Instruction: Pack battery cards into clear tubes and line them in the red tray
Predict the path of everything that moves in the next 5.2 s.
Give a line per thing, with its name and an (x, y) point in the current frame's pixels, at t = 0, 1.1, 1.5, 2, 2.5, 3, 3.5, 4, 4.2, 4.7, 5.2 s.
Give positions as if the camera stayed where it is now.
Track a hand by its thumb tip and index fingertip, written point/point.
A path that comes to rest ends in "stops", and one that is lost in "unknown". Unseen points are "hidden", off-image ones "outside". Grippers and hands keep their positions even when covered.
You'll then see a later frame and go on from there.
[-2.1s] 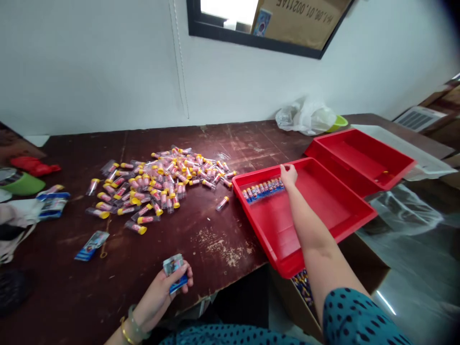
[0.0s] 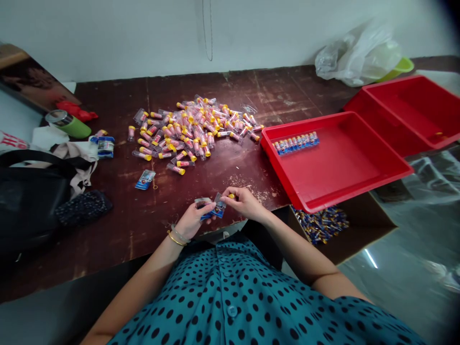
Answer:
stack of blue battery cards: (205, 208) (206, 208) (215, 208) (217, 204) (224, 200) (248, 175) (216, 188) (213, 182) (199, 191) (200, 203) (202, 208)
clear tube with yellow cap: (230, 196) (228, 193) (226, 204) (228, 205) (264, 179) (261, 170) (320, 135) stops
clear tube with yellow cap: (254, 137) (254, 137) (254, 137) (254, 137) (254, 137) (254, 137) (254, 137) (246, 137) (242, 138) (226, 189) (237, 185)
left hand: (217, 205)/(215, 208) (222, 213)/(215, 212) (226, 206)/(227, 207) (230, 205)/(229, 204) (235, 194)/(237, 197) (257, 170)/(257, 170) (223, 182)/(223, 182) (220, 177)/(222, 179) (209, 185)/(210, 189) (214, 201)/(213, 201) (219, 212)/(213, 212)
right hand: (221, 199)/(224, 204) (233, 186)/(236, 184) (228, 204)/(228, 199) (231, 203)/(230, 200) (271, 170)/(266, 164) (270, 157)/(265, 152) (328, 115)/(327, 118) (247, 132)/(245, 132) (245, 140)/(240, 136) (216, 193)/(217, 196) (245, 180)/(241, 176)

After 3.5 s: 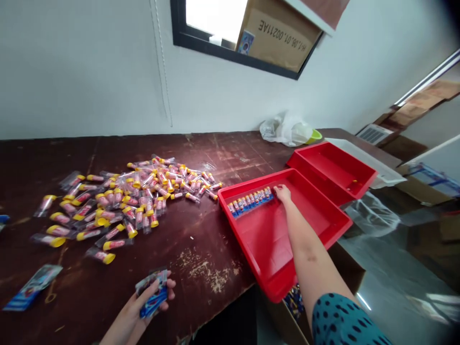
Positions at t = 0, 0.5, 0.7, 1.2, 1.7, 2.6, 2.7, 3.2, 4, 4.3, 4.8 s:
stack of blue battery cards: (153, 292) (144, 289) (116, 314) outside outside outside outside (131, 344) (143, 319) (148, 307) (150, 307)
clear tube with yellow cap: (212, 195) (202, 202) (197, 206) (159, 306) (171, 302) outside outside outside (289, 203) (276, 188) (276, 192)
left hand: (163, 282)/(168, 274) (155, 280)/(161, 278) (135, 300)/(139, 301) (132, 339)/(137, 332) outside outside/(158, 333) outside/(158, 328) outside/(152, 324) (157, 306)/(163, 294) (161, 294)/(164, 287) (162, 297)/(169, 289)
right hand: (276, 178)/(277, 180) (205, 197)/(204, 195) (199, 210)/(195, 205) (139, 319)/(143, 322) (182, 293)/(182, 278) (159, 342)/(159, 337) outside/(154, 340) (153, 344)/(149, 342) (284, 189)/(284, 191) (275, 181)/(276, 181) (277, 185)/(278, 185)

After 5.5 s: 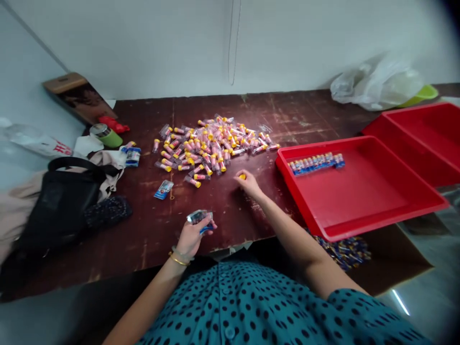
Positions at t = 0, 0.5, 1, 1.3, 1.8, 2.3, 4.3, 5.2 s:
stack of blue battery cards: (201, 221) (214, 226) (211, 228) (211, 227) (219, 226) (224, 224) hidden hidden
clear tube with yellow cap: (241, 177) (237, 210) (245, 205) (237, 208) (232, 218) (233, 223) (329, 155) (337, 157)
left hand: (213, 216)/(211, 216) (227, 224)/(223, 227) (227, 231)/(221, 232) (228, 231)/(221, 230) (232, 225)/(232, 227) (234, 225)/(235, 224) unknown
right hand: (234, 180)/(234, 180) (232, 211)/(230, 206) (251, 203)/(247, 193) (245, 203)/(243, 196) (235, 216)/(236, 213) (237, 225)/(236, 221) (329, 147)/(341, 146) (339, 151)/(337, 150)

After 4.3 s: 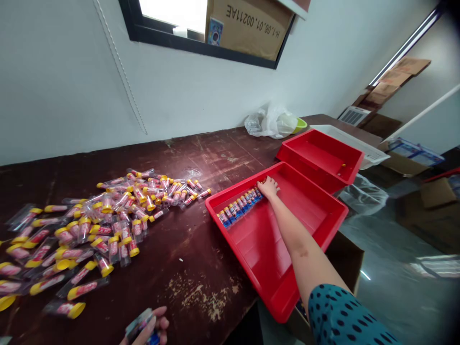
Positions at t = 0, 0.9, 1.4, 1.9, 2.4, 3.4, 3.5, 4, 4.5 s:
stack of blue battery cards: hidden hidden hidden (144, 342) outside outside outside outside outside
clear tube with yellow cap: (262, 189) (268, 188) (267, 188) (272, 190) (276, 193) stops
clear tube with yellow cap: hidden hidden hidden hidden hidden (93, 341) (121, 323) outside outside
right hand: (258, 182)/(268, 178) (267, 184)/(266, 181) (264, 186)/(264, 183) (261, 188)/(257, 187) (245, 193)/(242, 196) outside/(98, 330) (112, 340)/(119, 324) outside outside

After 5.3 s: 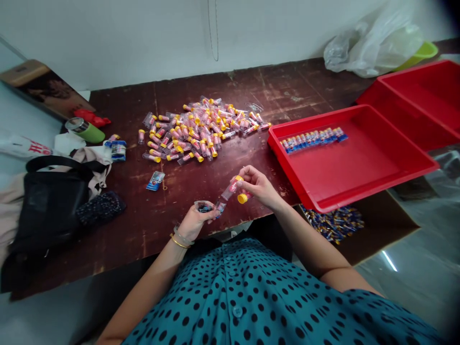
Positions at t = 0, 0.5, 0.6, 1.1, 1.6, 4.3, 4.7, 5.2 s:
stack of blue battery cards: (204, 208) (210, 211) (212, 209) (216, 209) (222, 205) hidden (226, 192) (221, 206)
clear tube with yellow cap: (231, 188) (228, 199) (227, 200) (226, 207) (232, 203) (343, 129) stops
clear tube with yellow cap: (242, 197) (238, 208) (237, 209) (233, 221) (238, 217) (334, 134) (253, 185) (241, 198)
left hand: (221, 212)/(215, 209) (225, 218)/(220, 213) (225, 211)/(225, 210) (227, 205)/(230, 203) (233, 202)/(235, 200) unknown
right hand: (236, 184)/(241, 180) (231, 196)/(235, 192) (230, 199)/(233, 196) (228, 211)/(228, 205) (233, 205)/(232, 195) (339, 131)/(331, 136) (245, 188)/(246, 187) (230, 201)/(233, 205)

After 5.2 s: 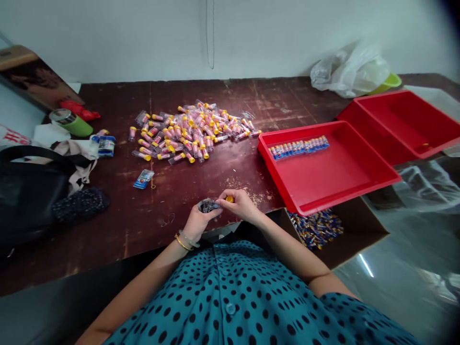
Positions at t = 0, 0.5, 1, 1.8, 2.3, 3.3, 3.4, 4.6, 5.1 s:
stack of blue battery cards: (208, 206) (207, 210) (207, 210) (205, 209) (210, 208) (221, 203) (221, 202) (225, 190) (207, 201)
clear tube with yellow cap: (229, 199) (239, 192) (247, 190) (242, 189) (234, 192) (239, 198) (239, 196) (338, 132) (330, 126)
left hand: (223, 209)/(219, 205) (219, 210)/(216, 210) (221, 212)/(215, 211) (220, 214)/(214, 214) (224, 212)/(221, 210) (234, 204)/(232, 200) (235, 202)/(231, 199) (234, 186)/(230, 189) (216, 197)/(217, 198)
right hand: (218, 202)/(220, 205) (233, 192)/(227, 184) (242, 177)/(236, 181) (242, 185)/(237, 176) (233, 190)/(237, 186) (234, 206)/(235, 196) (234, 205)/(234, 199) (337, 131)/(334, 132) (207, 143)/(208, 142)

